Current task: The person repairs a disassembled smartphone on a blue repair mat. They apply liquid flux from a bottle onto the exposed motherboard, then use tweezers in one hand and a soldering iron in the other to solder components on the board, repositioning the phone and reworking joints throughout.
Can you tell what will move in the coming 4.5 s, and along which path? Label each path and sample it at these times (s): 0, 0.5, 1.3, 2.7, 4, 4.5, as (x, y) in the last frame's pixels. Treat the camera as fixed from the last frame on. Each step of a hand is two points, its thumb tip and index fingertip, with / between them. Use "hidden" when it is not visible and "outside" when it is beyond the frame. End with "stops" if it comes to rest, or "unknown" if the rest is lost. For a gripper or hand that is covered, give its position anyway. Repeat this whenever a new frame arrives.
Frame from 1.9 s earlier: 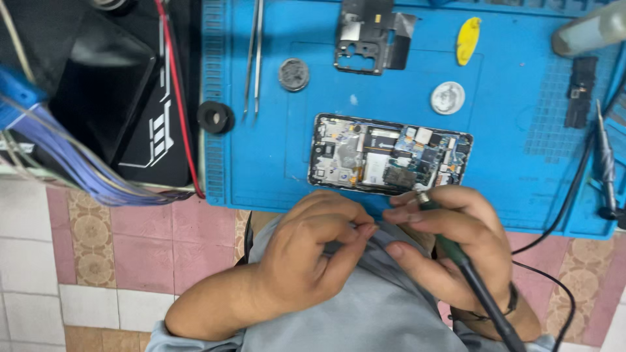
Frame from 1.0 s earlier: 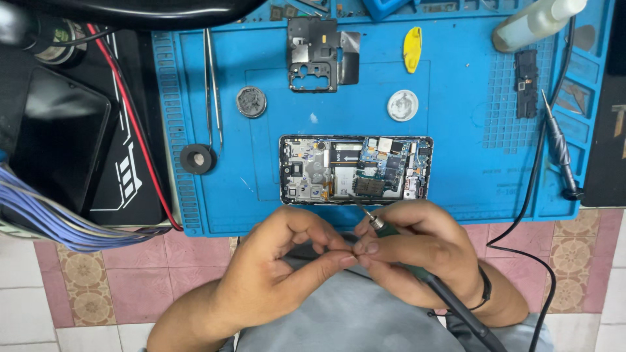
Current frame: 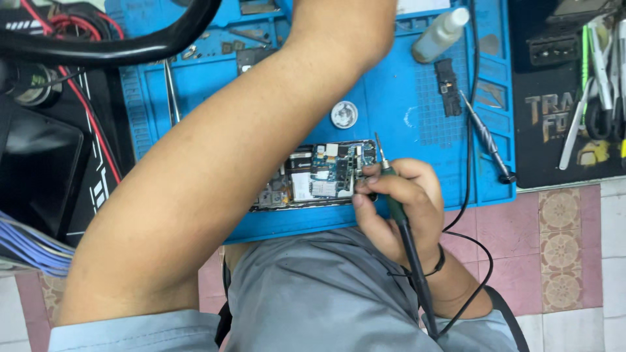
green-handled soldering iron: (403, 225) (446, 211) (486, 219) (447, 207) (499, 247) (379, 225)
orange solder wire spool: hidden (392, 8) (419, 92) hidden hidden hidden
right hand: (358, 194)/(377, 180) (393, 176)/(436, 157) (435, 170)/(490, 162) (415, 175)/(444, 158) (464, 194)/(487, 177) (319, 219)/(356, 176)

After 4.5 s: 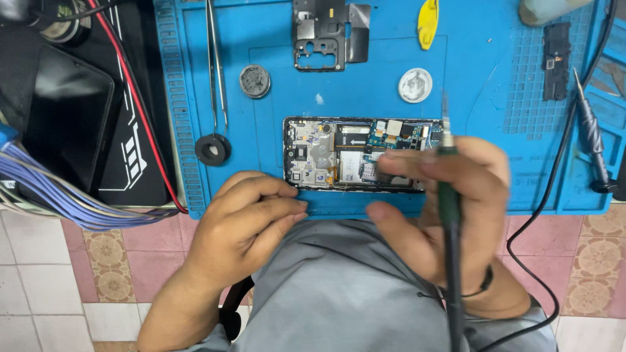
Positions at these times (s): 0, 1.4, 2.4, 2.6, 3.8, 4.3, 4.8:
green-handled soldering iron: (451, 225) (478, 240) (597, 247) (578, 239) (573, 234) stops
left hand: (297, 221)/(299, 206) (292, 223)/(280, 198) (386, 229)/(381, 214) stops
right hand: (374, 206)/(432, 166) (416, 203)/(476, 174) (558, 220)/(560, 205) (538, 211)/(550, 206) (535, 209)/(548, 207) (533, 206)/(548, 204) (528, 200)/(547, 199)

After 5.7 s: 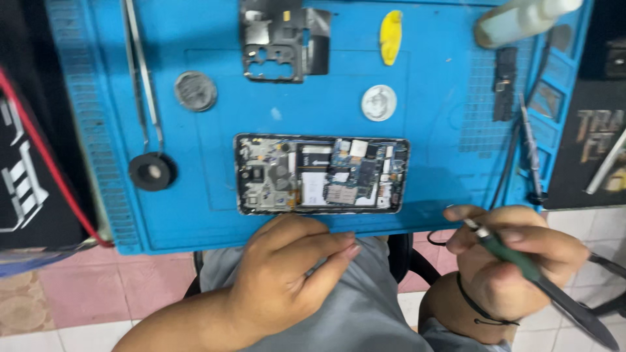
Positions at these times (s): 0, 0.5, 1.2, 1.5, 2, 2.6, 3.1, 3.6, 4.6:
green-handled soldering iron: (530, 269) (461, 262) (455, 284) (446, 294) (445, 289) (483, 263) (467, 265) (468, 268) (477, 265)
left hand: (351, 253)/(347, 241) (354, 262)/(352, 248) (363, 276)/(362, 256) (356, 292)/(323, 260) (353, 271)/(347, 261) (352, 259)/(346, 253) (357, 253)/(349, 242) (358, 249)/(350, 235) (358, 244)/(348, 235)
right hand: (492, 267)/(519, 237) (387, 250)/(446, 213) (384, 257)/(455, 233) (375, 270)/(441, 250) (381, 265)/(439, 242) (445, 259)/(454, 228) (425, 265)/(444, 234) (430, 273)/(439, 240) (441, 264)/(459, 235)

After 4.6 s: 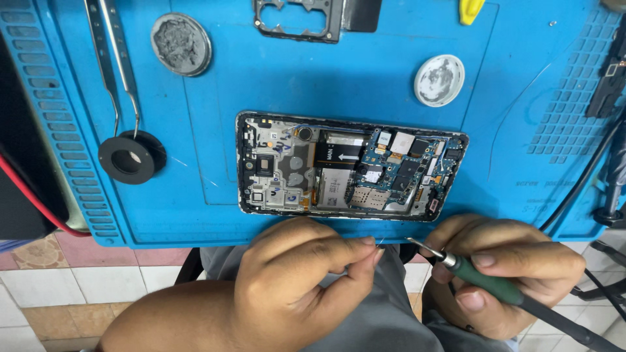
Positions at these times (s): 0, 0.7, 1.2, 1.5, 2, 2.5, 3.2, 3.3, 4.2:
green-handled soldering iron: (516, 297) (476, 305) (529, 297) (517, 303) (506, 302) (503, 303) (504, 304) stops
short piece of thin wire: (380, 242) (394, 269) (382, 262) (381, 255) stops
left hand: (374, 254)/(365, 246) (383, 287)/(384, 274) (378, 280)/(370, 267) (379, 266)/(368, 257) stops
right hand: (470, 287)/(498, 256) (403, 263)/(448, 270) (491, 289)/(510, 261) (477, 292)/(493, 255) (460, 295)/(483, 267) (456, 296)/(484, 273) (455, 295)/(482, 272) (456, 296)/(482, 273) (460, 295)/(476, 266)

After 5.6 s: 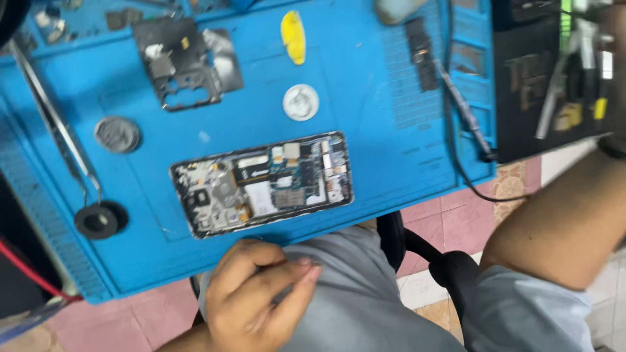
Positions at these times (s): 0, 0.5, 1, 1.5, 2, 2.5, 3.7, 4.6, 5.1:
green-handled soldering iron: hidden (488, 237) (424, 247) (439, 229) (433, 234) (424, 229) (415, 240) (407, 237) (405, 237)
blue phone motherboard: hidden hidden hidden (307, 178) (307, 180) (310, 187) stops
left hand: (317, 269)/(300, 262) (329, 272)/(326, 267) (347, 261)/(340, 264) (325, 240)/(317, 242) (325, 236)/(319, 237) (331, 232)/(327, 233) stops
right hand: (594, 53)/(612, 43) (418, 265)/(466, 232) (362, 256)/(410, 224) (387, 230)/(422, 198) (405, 235)/(410, 201) (403, 237)/(410, 206) (397, 256)/(394, 208) (379, 243)/(393, 211) (378, 241)/(393, 209)

